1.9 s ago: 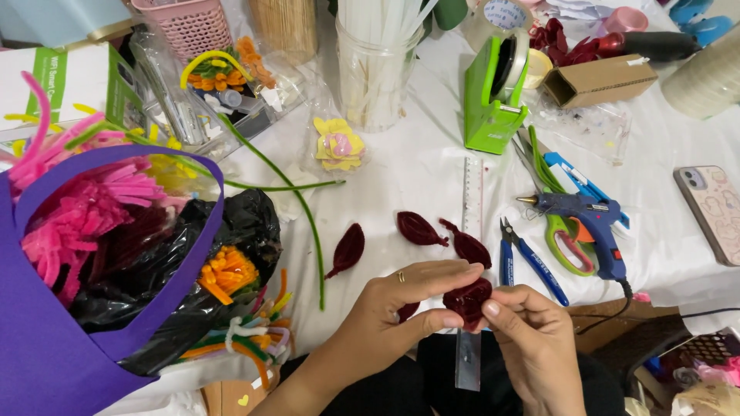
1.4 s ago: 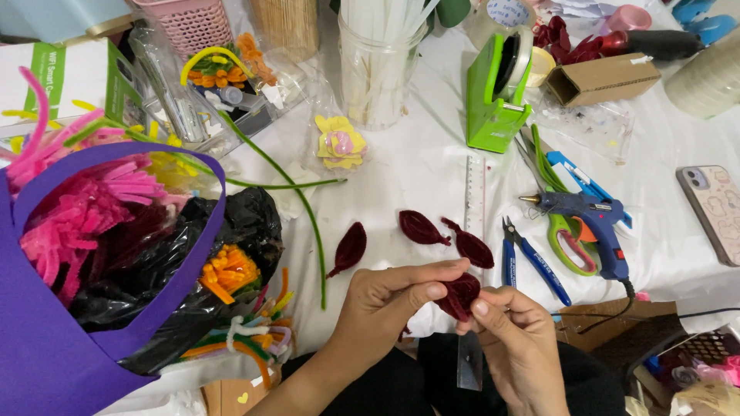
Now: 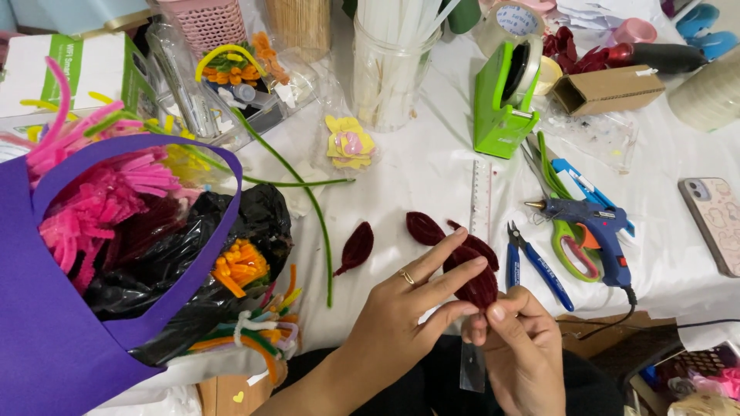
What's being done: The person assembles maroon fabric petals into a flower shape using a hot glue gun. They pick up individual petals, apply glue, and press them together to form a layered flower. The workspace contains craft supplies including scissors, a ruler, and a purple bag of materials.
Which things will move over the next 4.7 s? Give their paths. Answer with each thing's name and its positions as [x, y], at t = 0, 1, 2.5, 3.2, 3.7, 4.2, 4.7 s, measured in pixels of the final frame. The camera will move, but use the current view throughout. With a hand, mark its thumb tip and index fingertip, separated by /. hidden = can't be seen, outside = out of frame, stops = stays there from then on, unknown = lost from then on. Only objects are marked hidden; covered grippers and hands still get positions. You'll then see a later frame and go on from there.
maroon pipe-cleaner petal: [473, 281] [472, 280] [467, 283] [436, 289] [421, 277] [425, 279] [423, 292]
left hand: [467, 301]/[481, 262] [476, 301]/[470, 252] [439, 269]/[463, 249] [432, 246]/[467, 260] [416, 236]/[451, 254] [427, 250]/[451, 253] [436, 260]/[450, 270]
right hand: [493, 309]/[494, 318] [485, 310]/[489, 313] [490, 315]/[496, 309] [474, 288]/[464, 287] [487, 280]/[449, 267] [469, 291]/[464, 271] [428, 308]/[428, 267]

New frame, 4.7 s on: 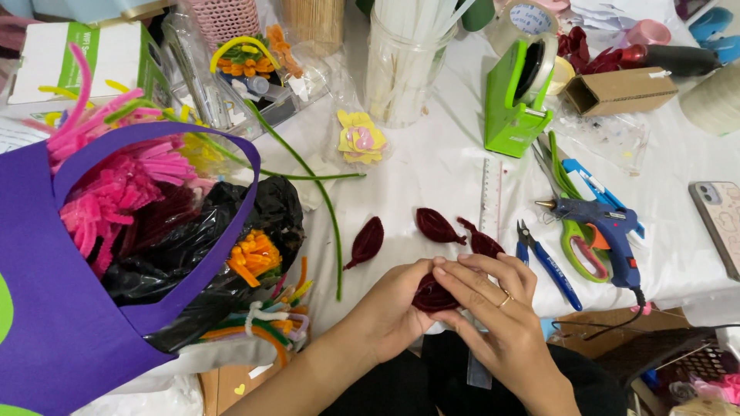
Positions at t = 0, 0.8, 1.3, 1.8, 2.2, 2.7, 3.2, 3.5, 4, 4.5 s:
maroon pipe-cleaner petal: [434, 295] [429, 298] [439, 294] [444, 302] [438, 309] [465, 278] [454, 272] [457, 271] [473, 257] [487, 280]
left hand: [447, 263]/[461, 273] [450, 266]/[477, 270] [446, 270]/[474, 262] [458, 269]/[484, 265] [463, 289]/[479, 271] [446, 259]/[475, 252] [472, 290]/[466, 249] [468, 290]/[461, 241] [472, 294]/[488, 288] [460, 288]/[471, 270]
right hand: [438, 311]/[440, 270] [433, 320]/[435, 281] [457, 304]/[461, 274] [465, 302]/[473, 277] [479, 297]/[464, 289] [491, 283]/[488, 267] [491, 294]/[485, 275] [485, 303]/[486, 292] [476, 297]/[489, 290] [503, 315]/[510, 310]

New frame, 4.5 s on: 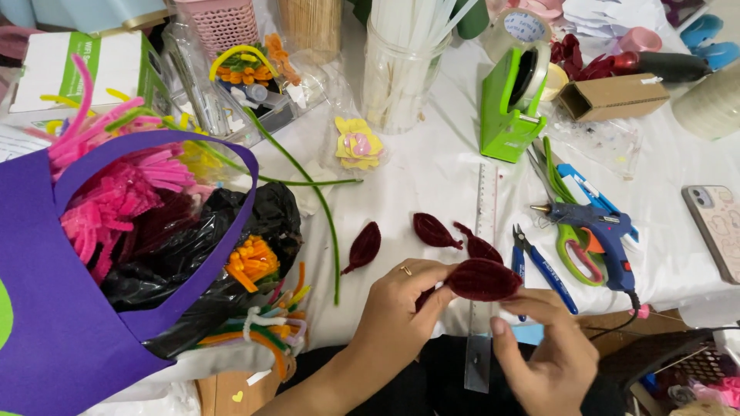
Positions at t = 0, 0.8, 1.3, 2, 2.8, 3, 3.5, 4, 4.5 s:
maroon pipe-cleaner petal: [482, 280] [489, 282] [495, 291] [497, 289] [490, 305] [487, 308] [482, 286] [471, 265] [460, 253]
blue hot glue gun: [597, 225] [597, 225] [597, 225] [597, 225] [597, 225] [597, 225] [597, 225] [611, 220] [685, 288]
left hand: [456, 287]/[467, 269] [462, 292]/[459, 272] [455, 299]/[464, 293] [471, 305]/[472, 272] [463, 306]/[475, 290] [463, 306]/[477, 297] [453, 295]/[450, 279] [432, 274]/[442, 265] [425, 263]/[426, 254]
right hand: [499, 314]/[506, 309] [519, 292]/[530, 272] [527, 295]/[529, 285] [526, 290]/[530, 287] [500, 298]/[502, 281] [503, 298]/[496, 294] [628, 245]/[634, 233] [620, 251]/[610, 254] [631, 317]/[633, 303]

